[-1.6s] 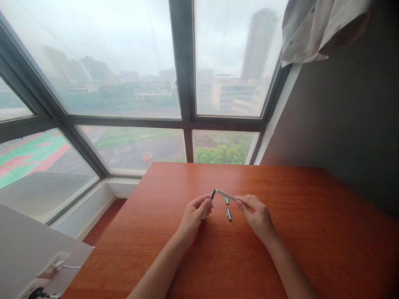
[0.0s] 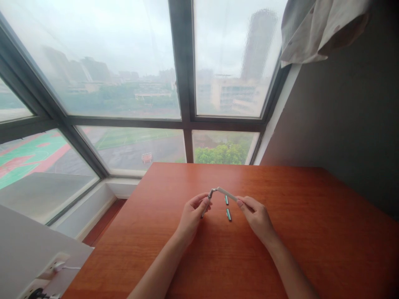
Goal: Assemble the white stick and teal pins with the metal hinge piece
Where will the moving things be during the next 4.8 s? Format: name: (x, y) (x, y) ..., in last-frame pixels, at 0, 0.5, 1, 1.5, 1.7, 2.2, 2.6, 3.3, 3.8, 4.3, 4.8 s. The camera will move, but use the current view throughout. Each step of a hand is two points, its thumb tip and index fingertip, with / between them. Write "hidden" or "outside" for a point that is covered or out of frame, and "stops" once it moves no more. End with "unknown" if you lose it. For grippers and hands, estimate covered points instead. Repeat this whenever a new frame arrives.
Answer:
white toothbrush: (237, 199) (234, 202) (236, 200) (236, 200) (235, 201) (244, 199) (245, 206) (245, 213) (251, 209) (267, 209) (268, 212)
right hand: (239, 202)/(234, 201) (237, 203)/(230, 204) (238, 201)/(232, 203) (238, 201)/(232, 203) (238, 203)/(231, 204) (245, 198)/(243, 205) (245, 205)/(244, 209) (243, 206)/(245, 210) (251, 206)/(252, 208) (262, 202)/(264, 202) (232, 221)/(226, 210)

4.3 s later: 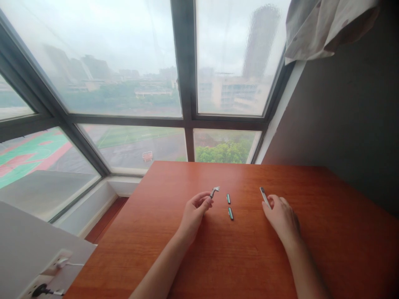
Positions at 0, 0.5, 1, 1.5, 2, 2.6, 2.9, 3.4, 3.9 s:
metal razor handle: (211, 198) (214, 200) (214, 200) (217, 201) (221, 203) stops
teal razor cartridge: (231, 213) (231, 213) (230, 212) (230, 199) (233, 199) stops
left hand: (211, 200)/(212, 195) (216, 202)/(216, 197) (215, 202)/(215, 198) (218, 205)/(218, 200) (222, 208)/(222, 202) (222, 209)/(223, 206) stops
right hand: (264, 201)/(266, 201) (234, 220)/(227, 209) (231, 219)/(228, 211) (233, 204)/(227, 192) (237, 206)/(231, 193) (236, 207)/(232, 193) (236, 206)/(231, 193) (236, 208)/(231, 195) (234, 209)/(231, 196)

